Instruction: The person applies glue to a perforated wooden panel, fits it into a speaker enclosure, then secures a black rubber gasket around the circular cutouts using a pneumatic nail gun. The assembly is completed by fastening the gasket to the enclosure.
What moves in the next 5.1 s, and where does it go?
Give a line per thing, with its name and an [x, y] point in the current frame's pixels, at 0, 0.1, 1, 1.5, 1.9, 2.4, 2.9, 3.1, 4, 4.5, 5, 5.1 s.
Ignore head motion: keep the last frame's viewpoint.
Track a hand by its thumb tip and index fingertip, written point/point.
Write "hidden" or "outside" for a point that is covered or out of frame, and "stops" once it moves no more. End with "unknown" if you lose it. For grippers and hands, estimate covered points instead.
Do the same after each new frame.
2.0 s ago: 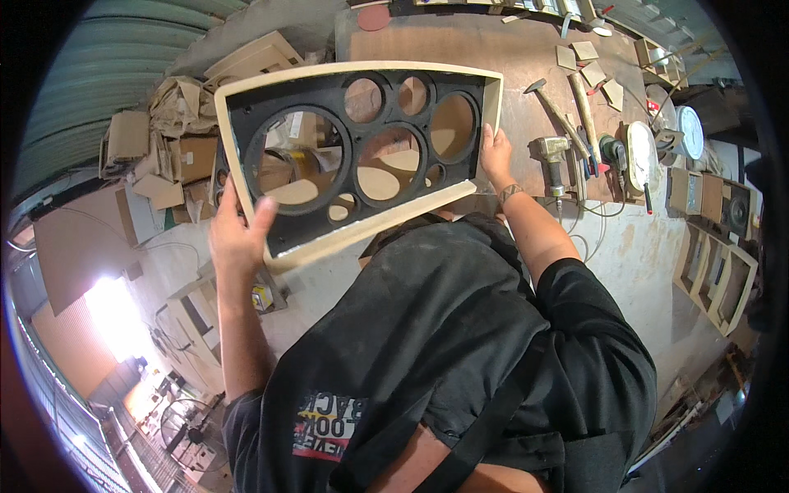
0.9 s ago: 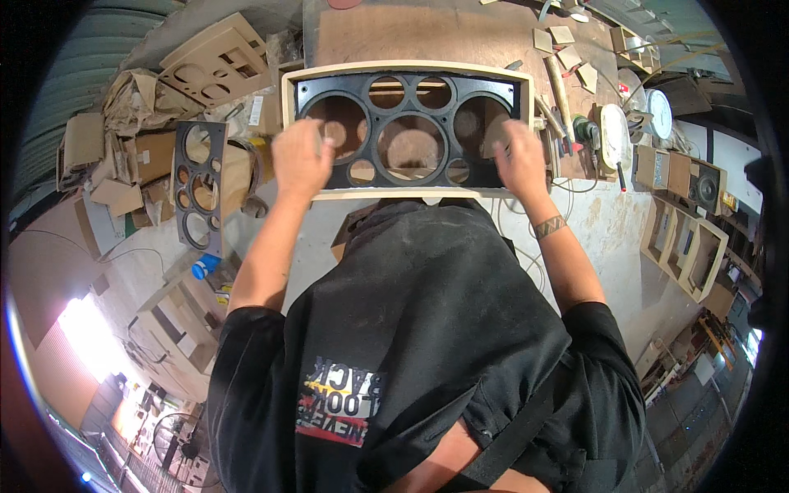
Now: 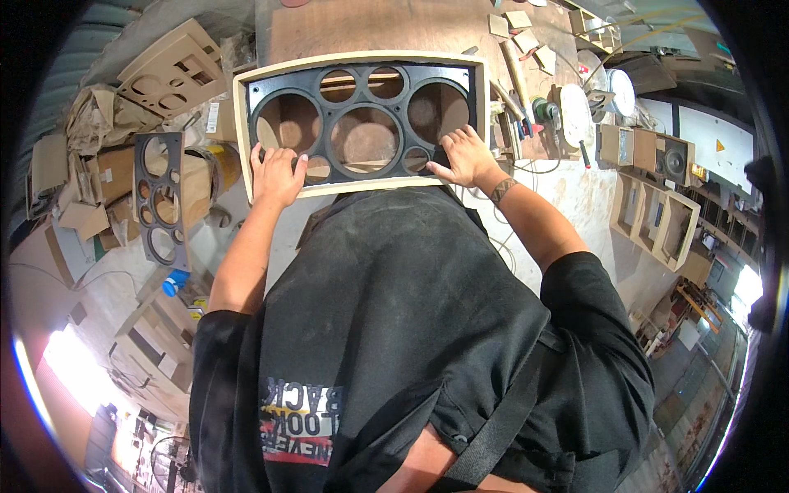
left hand: [304, 158]/[293, 159] [303, 157]/[293, 159] [493, 156]/[448, 140] [480, 147]/[446, 141] [481, 147]/[448, 140] [484, 145]/[452, 140] [391, 150]/[363, 144] [316, 148]/[297, 146] [256, 138]/[253, 162] [256, 138]/[248, 160] [277, 142]/[270, 134] [275, 145]/[266, 135]
right hand: [430, 164]/[452, 147] [430, 164]/[450, 146] [465, 140]/[467, 124] [467, 137]/[467, 112] [466, 133]/[465, 112] [467, 132]/[467, 113] [458, 131]/[455, 115] [418, 118]/[430, 115] [490, 120]/[497, 118] [488, 65]/[490, 66] [264, 197]/[291, 160] [253, 196]/[292, 159]

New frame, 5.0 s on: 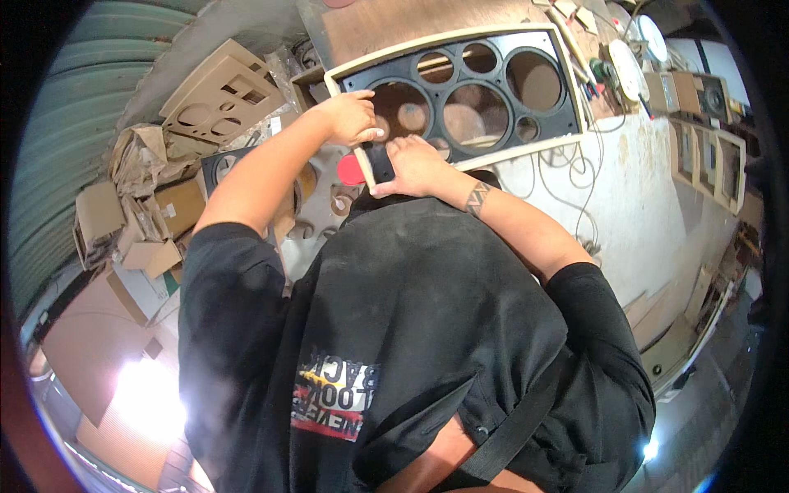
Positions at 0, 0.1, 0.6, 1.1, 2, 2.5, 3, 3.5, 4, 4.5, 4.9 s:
left hand: [378, 134]/[365, 129] [375, 138]/[360, 130] [381, 127]/[367, 107] [375, 126]/[368, 110] [394, 125]/[394, 110] [424, 100]/[406, 97] [425, 84]/[404, 81] [427, 33]/[420, 57] [436, 40]/[408, 76] [440, 39]/[415, 73] [441, 39]/[419, 72]
right hand: [378, 190]/[396, 150] [364, 192]/[394, 150] [362, 178]/[400, 148] [368, 176]/[402, 155] [409, 153]/[434, 130] [546, 319]/[550, 319] [569, 248]/[570, 253] [596, 130]/[598, 148] [516, 29]/[492, 47] [508, 29]/[492, 45] [507, 30]/[496, 46]

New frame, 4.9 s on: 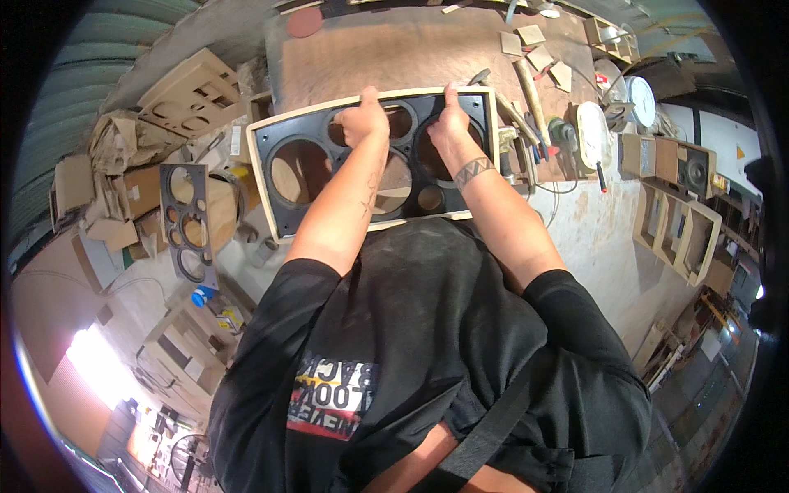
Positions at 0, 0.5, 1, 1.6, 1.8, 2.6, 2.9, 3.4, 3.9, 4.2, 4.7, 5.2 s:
wooden speaker enclosure with black cutout panel: [374, 160] [373, 164] [376, 166] [376, 165] [375, 161] [381, 161] [382, 165] [377, 165] [385, 167] [382, 164] [381, 171] [388, 168]
wooden-handled hammer: [508, 108] [508, 108] [508, 108] [508, 108] [508, 108] [508, 108] [509, 101] [552, 97] [543, 127] [511, 117] stops
small wooden block: [518, 108] [518, 108] [518, 108] [518, 108] [518, 108] [518, 108] [518, 108] [518, 108] [518, 108] [518, 108] [504, 99] [518, 152]
left hand: [372, 91]/[348, 120] [318, 143]/[302, 141] [348, 198]/[325, 186] [325, 182]/[317, 197] [324, 181]/[316, 195] [420, 204]/[407, 182] [458, 192]/[441, 176] [458, 175]/[441, 181] [440, 178]/[416, 164] [419, 179]/[378, 175] [418, 189]/[386, 185] [493, 172]/[478, 160]
right hand: [451, 84]/[440, 97] [494, 165]/[492, 164] [445, 219]/[458, 169] [439, 200]/[454, 178] [436, 203]/[452, 178] [529, 157]/[534, 147] [520, 143]/[522, 131] [523, 132]/[521, 133] [528, 146]/[535, 144] [503, 138]/[506, 134] [493, 110]/[495, 109] [491, 169]/[494, 151]

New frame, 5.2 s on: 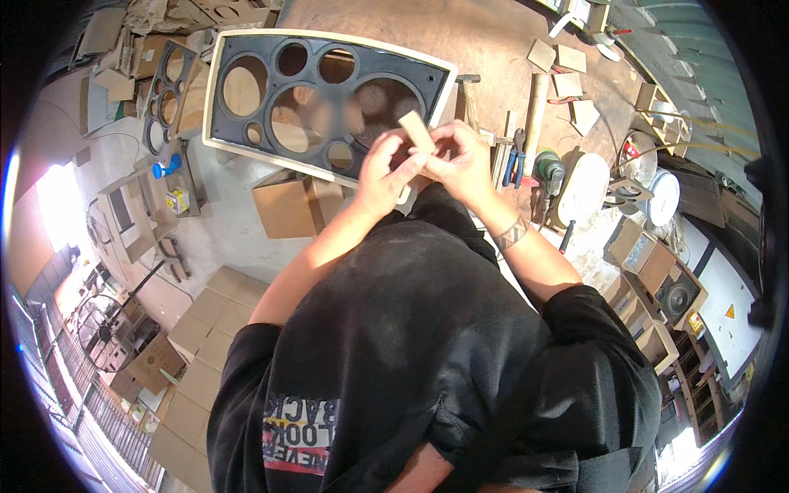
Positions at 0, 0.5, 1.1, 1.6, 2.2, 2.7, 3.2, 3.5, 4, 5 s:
wooden-handled hammer: [471, 105] [472, 115] [491, 101] [512, 90] [489, 98] [487, 105] [483, 110] [480, 112] [480, 120] [499, 149]
small wooden block: [417, 133] [405, 101] [425, 86] [439, 88] [440, 98] [438, 102] [440, 99] [439, 100] [437, 103] [439, 85]
left hand: [416, 156]/[411, 138] [401, 112]/[409, 103] [425, 104]/[415, 96] [438, 104]/[433, 96] [442, 107]/[436, 98] [439, 106]/[432, 113] [438, 107]/[421, 113] [439, 106]/[419, 111] [438, 107]/[420, 111] [437, 97]/[428, 97]
right hand: [417, 152]/[432, 136] [473, 148]/[476, 147] [488, 133]/[492, 139] [509, 125]/[509, 126] [503, 133]/[511, 118] [506, 137]/[512, 118] [502, 140]/[508, 121] [501, 143]/[508, 124] [500, 147]/[505, 127] [500, 182]/[507, 170]

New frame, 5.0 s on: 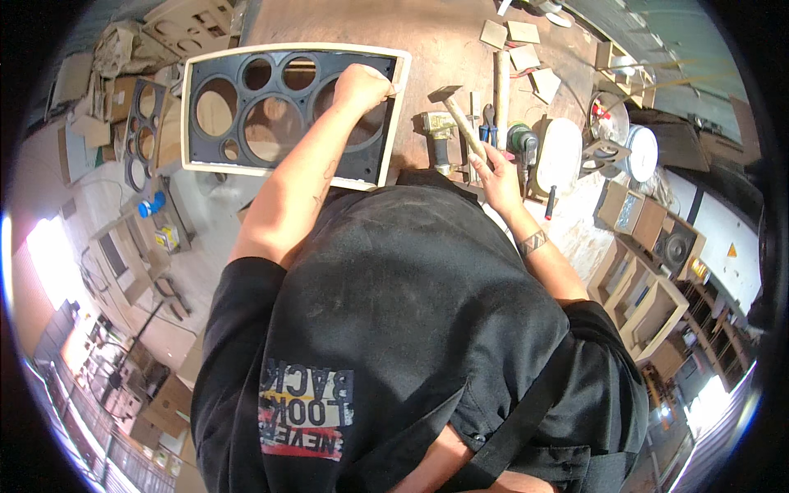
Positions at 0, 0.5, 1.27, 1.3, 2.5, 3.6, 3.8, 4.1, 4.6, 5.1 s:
wooden-handled hammer: [465, 127] [461, 179] [434, 141] [434, 141] [426, 151] [421, 181] [416, 191] [414, 190] [435, 207] [401, 219]
small wooden block: [397, 76] [393, 108] [400, 107] [400, 107] [397, 118] [390, 154] stops
left hand: [397, 89]/[389, 91] [394, 114]/[390, 116] [398, 122]/[390, 124] [398, 124]/[389, 125] [397, 140]/[375, 140] [384, 175]/[373, 171] [383, 175]/[371, 169] [386, 176]/[371, 167] [386, 156]/[375, 145] [389, 156]/[380, 129]
right hand: [472, 158]/[477, 146] [453, 207]/[461, 198] [437, 173]/[451, 161] [438, 173]/[452, 161] [437, 183]/[449, 169] [425, 215]/[438, 200] [423, 222]/[434, 207] [422, 221]/[433, 206] [428, 236]/[440, 224] [401, 248]/[413, 234]

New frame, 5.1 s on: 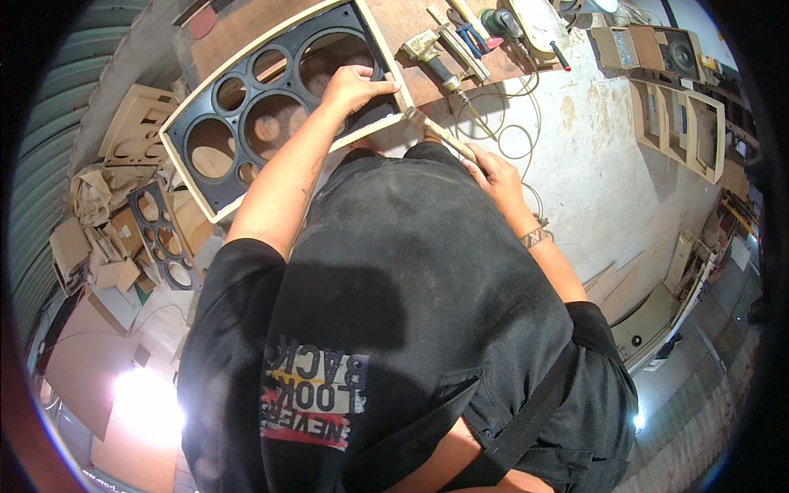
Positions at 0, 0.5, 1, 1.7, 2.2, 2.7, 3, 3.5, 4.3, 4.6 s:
wooden-handled hammer: [448, 138] [444, 138] [445, 136] [464, 131] [470, 128] [475, 129] [476, 125] [476, 117] [401, 15] [391, 12]
small wooden block: [396, 91] [400, 90] [399, 89] [383, 60] [386, 59] [384, 61] [370, 33] [360, 19] [349, 36] [350, 37]
left hand: [398, 89]/[374, 79] [398, 89]/[374, 77] [399, 88]/[372, 82] [382, 54]/[380, 62] [389, 64]/[382, 69] [398, 82]/[382, 66] [383, 53]/[372, 41] [362, 24]/[360, 27] [356, 36]/[350, 59] [355, 34]/[349, 59]
right hand: [465, 164]/[468, 145] [462, 165]/[466, 146] [461, 167]/[467, 148] [477, 163]/[482, 148] [480, 158]/[486, 143] [487, 159]/[493, 146] [490, 159]/[496, 148] [492, 147]/[498, 136] [437, 28]/[428, 16] [429, 22]/[420, 10]

